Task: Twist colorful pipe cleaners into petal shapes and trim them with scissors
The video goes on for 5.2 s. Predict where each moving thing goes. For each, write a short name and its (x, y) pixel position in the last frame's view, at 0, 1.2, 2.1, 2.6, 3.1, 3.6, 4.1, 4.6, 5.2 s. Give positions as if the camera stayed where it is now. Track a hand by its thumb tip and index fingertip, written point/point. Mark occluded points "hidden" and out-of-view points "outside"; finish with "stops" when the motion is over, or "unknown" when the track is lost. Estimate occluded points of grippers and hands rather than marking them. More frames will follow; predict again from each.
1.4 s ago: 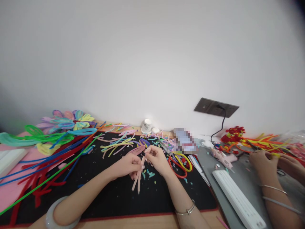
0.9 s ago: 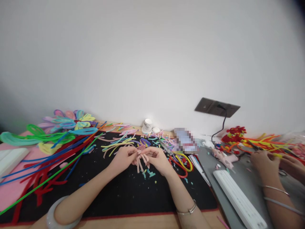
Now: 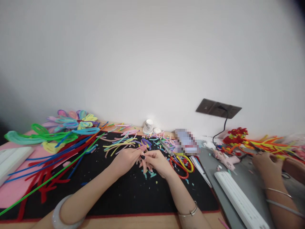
pale pink pipe cleaner piece: (143, 162) (143, 162) (144, 163) (146, 158) (146, 153) (146, 160) (144, 158) (121, 132) (112, 128)
left hand: (141, 155)/(143, 157) (142, 155)/(144, 160) (143, 153)/(145, 157) (144, 155)/(148, 145) (147, 155)/(149, 158) (147, 159)/(144, 168) (147, 158)/(144, 167) (123, 133)/(125, 140) (115, 129)/(118, 135)
right hand: (143, 156)/(141, 163) (142, 158)/(146, 161) (143, 160)/(144, 164) (147, 153)/(149, 157) (146, 153)/(146, 151) (146, 155)/(145, 156) (146, 155)/(146, 155) (138, 136)/(132, 134) (127, 136)/(125, 137)

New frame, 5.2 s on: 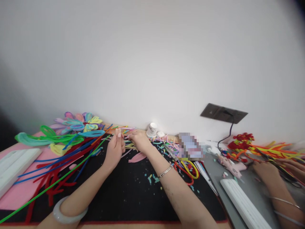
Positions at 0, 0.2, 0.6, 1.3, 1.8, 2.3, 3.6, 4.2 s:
pale pink pipe cleaner piece: (118, 132) (121, 132) (134, 141) (136, 143) (145, 154) (147, 160) (147, 185) (146, 186)
mint green pipe cleaner: hidden hidden (146, 145) (147, 146) (149, 152) (150, 158) (152, 170) (153, 173)
left hand: (122, 133)/(124, 139) (124, 134)/(126, 140) (134, 139)/(134, 150) (136, 140)/(137, 150) (146, 150)/(145, 159) (149, 157)/(146, 166) (153, 178)/(145, 192) (152, 178)/(143, 192)
right hand: (131, 139)/(129, 141) (139, 138)/(134, 139) (158, 150)/(153, 148) (161, 152)/(156, 150) (153, 156)/(150, 153) (156, 153)/(156, 152) (157, 158)/(155, 160) (160, 161)/(156, 165)

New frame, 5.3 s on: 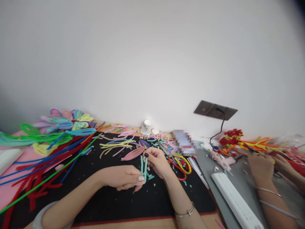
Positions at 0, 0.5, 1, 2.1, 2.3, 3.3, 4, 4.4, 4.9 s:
pale pink pipe cleaner piece: (139, 186) (139, 187) (138, 187) (140, 164) (142, 163) (148, 158) (148, 159) (137, 162) hidden
mint green pipe cleaner: (144, 169) (143, 170) (143, 168) (146, 159) (148, 152) (146, 152) (146, 153) (144, 157) (141, 158)
left hand: (145, 178)/(136, 192) (145, 178)/(134, 193) (145, 177)/(134, 191) (142, 160)/(137, 170) unknown
right hand: (146, 154)/(146, 157) (144, 154)/(147, 158) (146, 153)/(147, 160) (148, 155)/(148, 155) (150, 150)/(152, 152) (150, 149)/(152, 151) (147, 152)/(149, 153) (142, 161)/(141, 153) (141, 160)/(135, 156)

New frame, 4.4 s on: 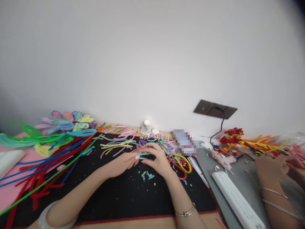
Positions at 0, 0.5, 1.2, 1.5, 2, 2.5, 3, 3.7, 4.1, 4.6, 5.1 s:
mint green pipe cleaner: (143, 156) (141, 158) (142, 155) (143, 152) (144, 149) (147, 154) (145, 150) (142, 150) (140, 151) (137, 150) (137, 152)
left hand: (139, 155)/(135, 166) (139, 155)/(134, 164) (138, 155)/(144, 152) (137, 154)/(141, 156) (137, 151)/(135, 160) (139, 155)/(137, 165) (140, 158)/(138, 167) (140, 155)/(141, 162) (141, 156)/(142, 161) (140, 153)/(140, 156) (140, 153)/(143, 151)
right hand: (142, 160)/(141, 152) (141, 159)/(135, 156) (144, 154)/(142, 156) (146, 151)/(145, 148) (146, 153)/(144, 154) (144, 157)/(142, 153) (143, 156)/(145, 158) (146, 151)/(146, 151) (147, 151)/(148, 149) (140, 160)/(138, 158) (142, 160)/(141, 157)

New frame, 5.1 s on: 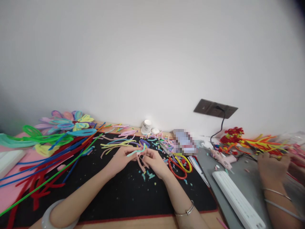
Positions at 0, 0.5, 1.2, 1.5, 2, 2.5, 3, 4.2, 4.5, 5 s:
pale pink pipe cleaner piece: (141, 162) (141, 163) (143, 167) (143, 162) (143, 158) (143, 157) (140, 150) (141, 147) stops
mint green pipe cleaner: (138, 151) (138, 154) (139, 166) (139, 165) (141, 162) (141, 161) (138, 155) (141, 150) (140, 152) (140, 153)
left hand: (140, 153)/(143, 151) (141, 154)/(146, 150) (142, 159)/(141, 159) (141, 156)/(138, 159) (142, 154)/(138, 158) (141, 152)/(137, 158) (136, 148)/(133, 153) (136, 151)/(137, 155) stops
right hand: (142, 159)/(141, 157) (144, 156)/(144, 155) (145, 155)/(145, 154) (144, 155)/(142, 153) (143, 154)/(142, 153) (147, 150)/(146, 152) (154, 145)/(152, 148) (142, 153)/(140, 155) stops

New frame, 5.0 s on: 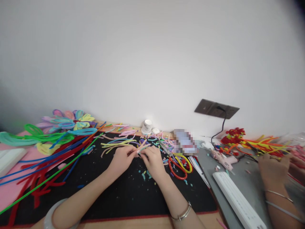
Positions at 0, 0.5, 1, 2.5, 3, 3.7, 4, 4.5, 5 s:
pale pink pipe cleaner piece: (142, 148) (141, 151) (137, 144) (141, 153) (142, 157) (144, 161) (145, 164) (143, 158) (142, 154)
mint green pipe cleaner: (140, 153) (141, 150) (139, 143) (142, 156) (145, 157) (145, 161) (145, 163) (146, 156) (145, 153)
left hand: (138, 151)/(139, 155) (137, 150)/(135, 158) (137, 145)/(136, 150) (143, 157)/(141, 161) (145, 161)/(141, 164) (143, 161)/(140, 165) (144, 165)/(140, 168) (142, 159)/(139, 163) (143, 158)/(140, 162)
right hand: (141, 154)/(139, 155) (147, 151)/(148, 155) (143, 153)/(144, 152) (145, 151)/(145, 155) (144, 151)/(148, 155) (146, 155)/(145, 153) (144, 156)/(146, 158) (154, 144)/(152, 149) (145, 151)/(146, 157)

